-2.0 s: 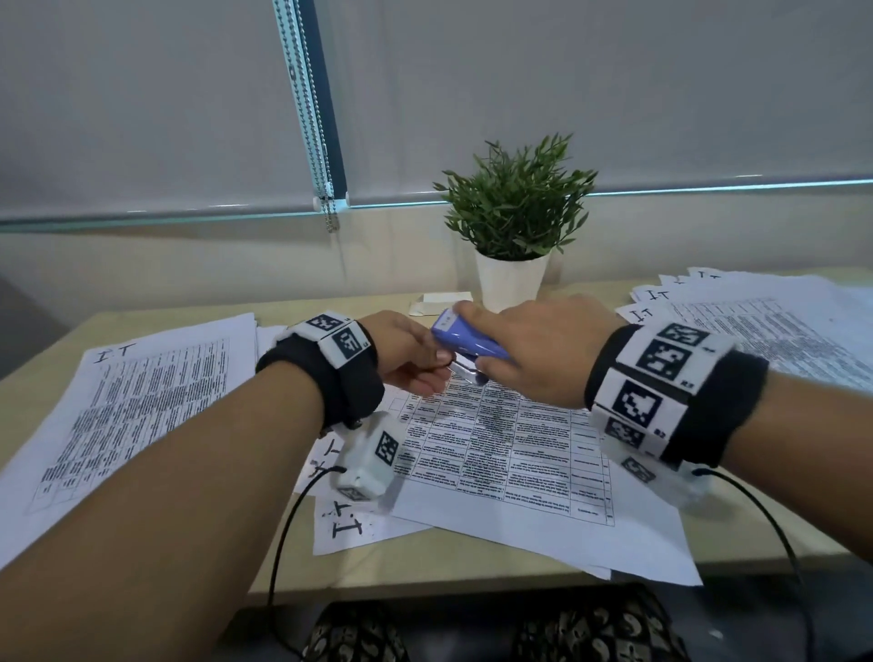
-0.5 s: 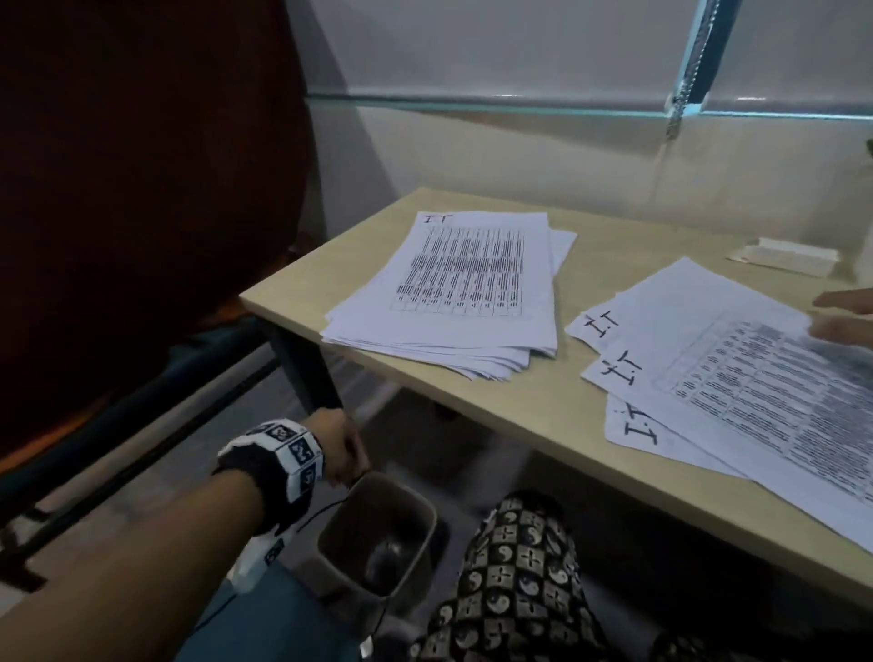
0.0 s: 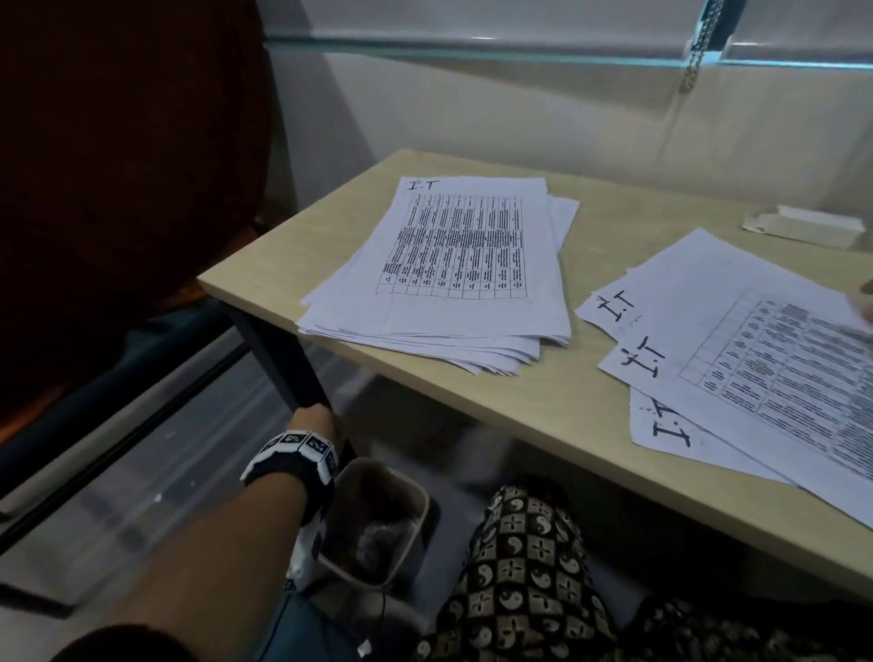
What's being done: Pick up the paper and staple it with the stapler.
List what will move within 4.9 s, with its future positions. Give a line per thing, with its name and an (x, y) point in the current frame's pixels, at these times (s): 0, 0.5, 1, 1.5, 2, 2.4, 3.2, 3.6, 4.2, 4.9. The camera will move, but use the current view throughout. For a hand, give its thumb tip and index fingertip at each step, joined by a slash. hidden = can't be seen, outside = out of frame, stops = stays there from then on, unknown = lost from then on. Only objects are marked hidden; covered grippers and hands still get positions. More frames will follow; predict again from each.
set of printed sheets marked I.T: (784, 375) (784, 375) outside outside outside outside outside outside hidden hidden

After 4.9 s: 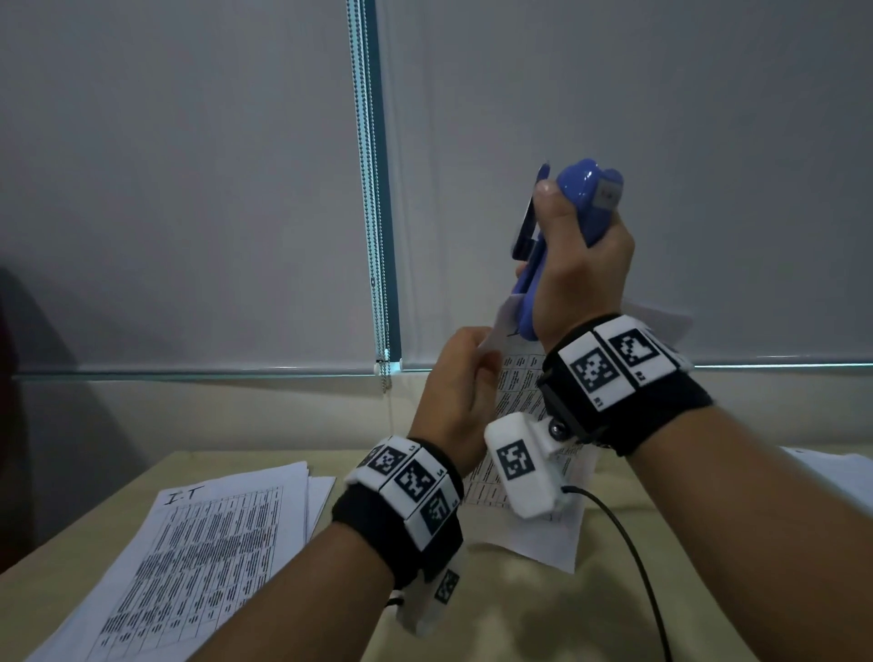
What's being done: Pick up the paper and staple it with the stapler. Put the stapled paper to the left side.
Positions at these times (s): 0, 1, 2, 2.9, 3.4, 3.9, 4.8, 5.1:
blue stapler: (580, 218) (584, 451) (624, 509) (637, 518) (637, 518) (637, 518) (608, 496) (533, 541)
set of printed sheets marked I.T: (521, 403) (227, 574) (183, 581) stops
set of printed sheets marked I.T: (835, 521) (835, 521) (835, 521) (833, 542) (622, 534) (498, 618) outside outside
left hand: (497, 352)/(507, 347) (185, 522)/(189, 498) (490, 469)/(483, 465) (634, 541)/(631, 533) (548, 477)/(551, 479) (402, 566)/(369, 503) outside/(499, 572) outside/(499, 568)
right hand: (542, 184)/(547, 219) (562, 422)/(576, 435) (623, 490)/(641, 481) (831, 546)/(831, 512) (568, 537)/(578, 538) outside/(522, 652) (608, 492)/(628, 462) (528, 525)/(510, 491)

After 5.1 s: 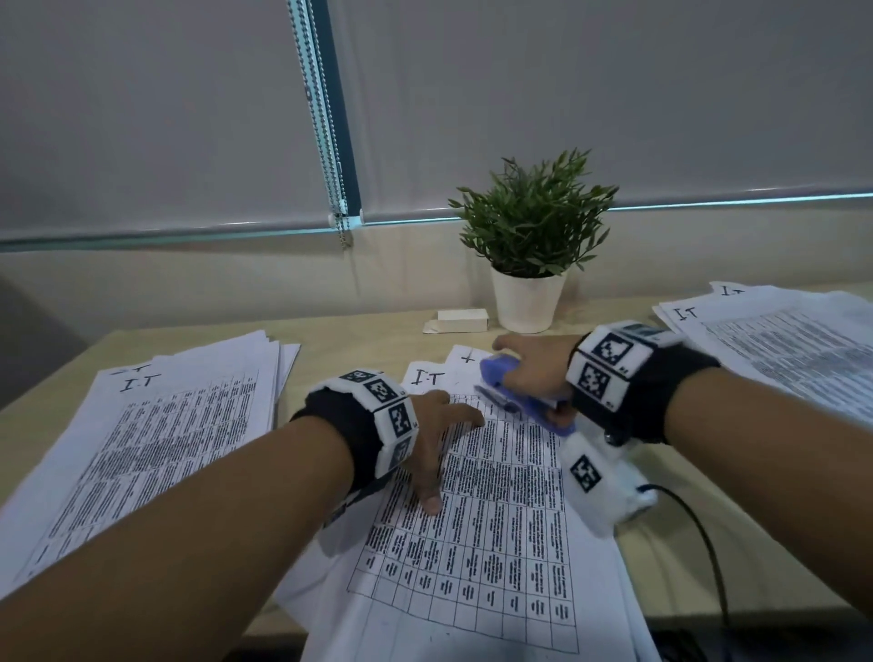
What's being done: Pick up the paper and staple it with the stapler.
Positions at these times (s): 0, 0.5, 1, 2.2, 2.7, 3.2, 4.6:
blue stapler: (516, 388) (490, 395) (469, 385) (559, 414) (530, 386) (519, 330) hidden
set of printed sheets marked I.T: (477, 498) (477, 498) (477, 498) (528, 482) (512, 461) stops
left hand: (430, 510)/(480, 416) (433, 507)/(480, 416) (443, 507)/(484, 414) (537, 491)/(516, 412) (538, 489)/(521, 410) (519, 357)/(444, 324) unknown
right hand: (511, 373)/(492, 342) (489, 375)/(471, 353) (463, 368)/(466, 364) (542, 382)/(531, 375) (533, 367)/(518, 355) (515, 327)/(492, 290) unknown

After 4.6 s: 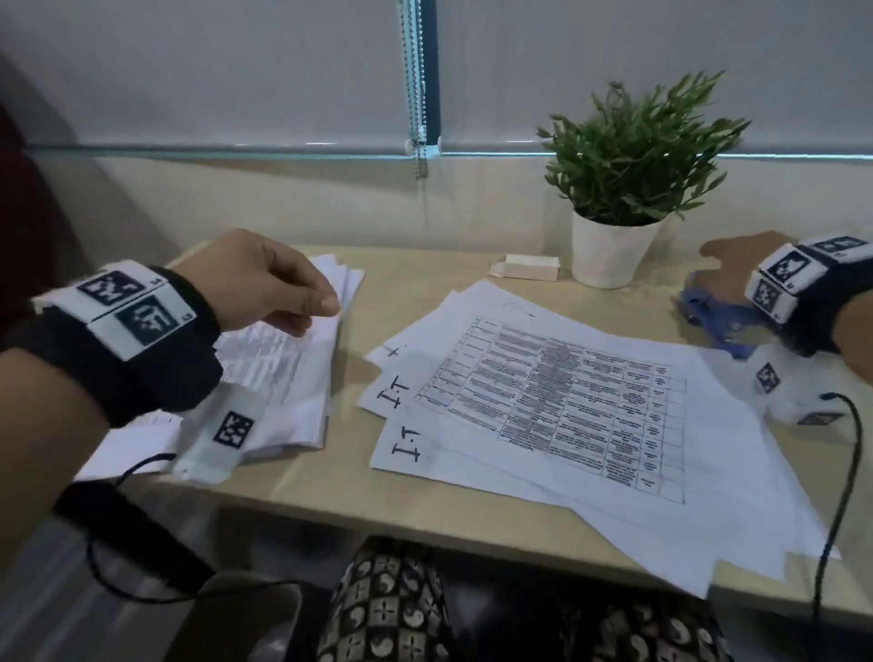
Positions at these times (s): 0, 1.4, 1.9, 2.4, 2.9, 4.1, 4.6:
blue stapler: hidden hidden hidden (758, 309) hidden (680, 303) outside
set of printed sheets marked I.T: (559, 403) (559, 403) (565, 429) (555, 190) (559, 176) (557, 158) (577, 153)

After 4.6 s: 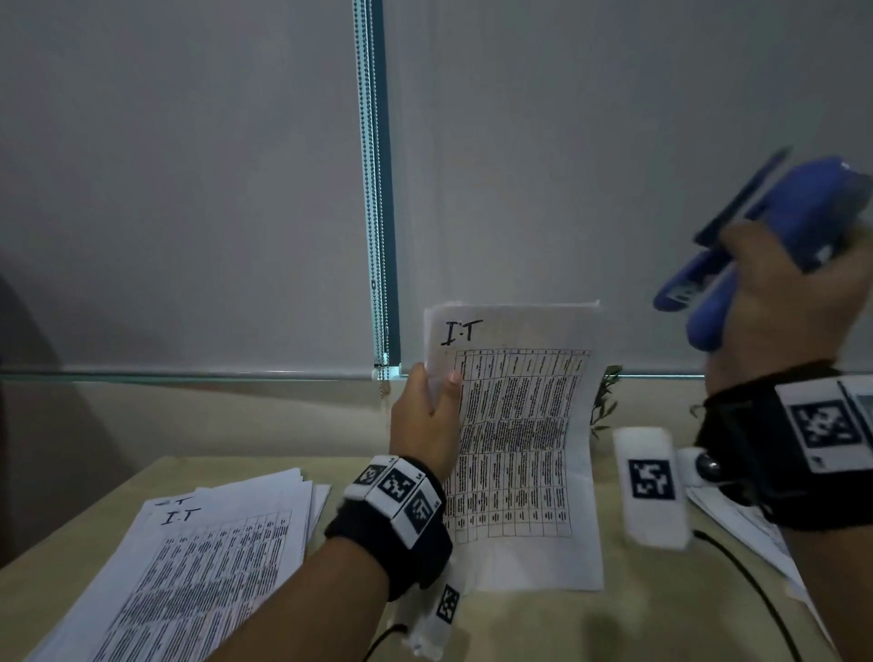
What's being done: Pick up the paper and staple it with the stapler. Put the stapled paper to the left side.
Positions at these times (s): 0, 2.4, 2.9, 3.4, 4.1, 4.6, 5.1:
blue stapler: (771, 239) hidden (670, 528) stops
set of printed sheets marked I.T: (516, 444) hidden (194, 612) stops
set of printed sheets marked I.T: (750, 532) (750, 532) (750, 532) (872, 551) (651, 580) outside outside

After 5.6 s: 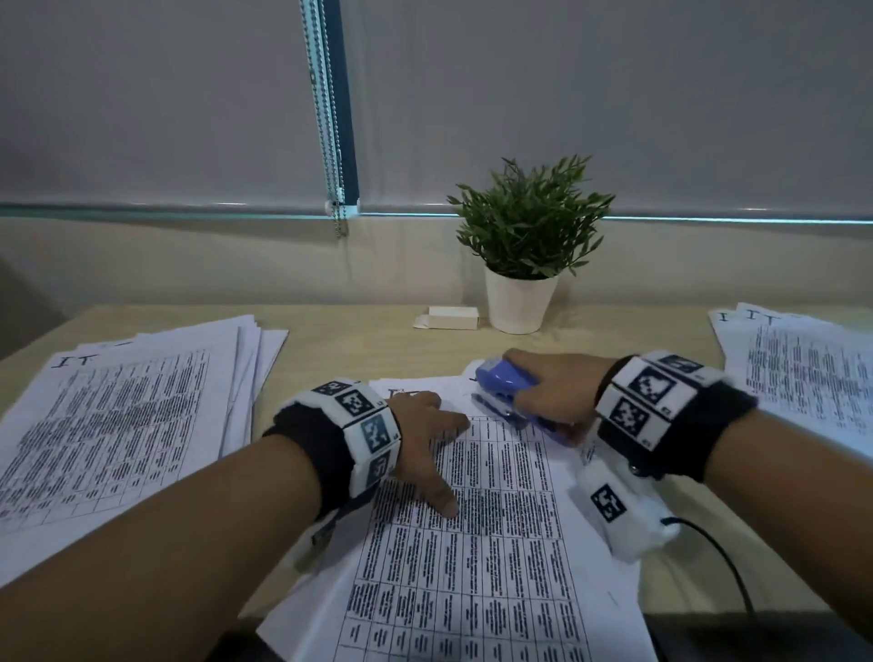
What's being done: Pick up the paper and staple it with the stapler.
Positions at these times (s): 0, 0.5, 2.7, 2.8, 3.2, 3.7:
blue stapler: (511, 393) (493, 402) hidden (573, 395) (575, 372) (547, 376)
set of printed sheets marked I.T: (464, 525) (464, 525) hidden (500, 509) (505, 480) (505, 480)
right hand: (517, 403)/(503, 379) (485, 397)/(476, 380) unknown

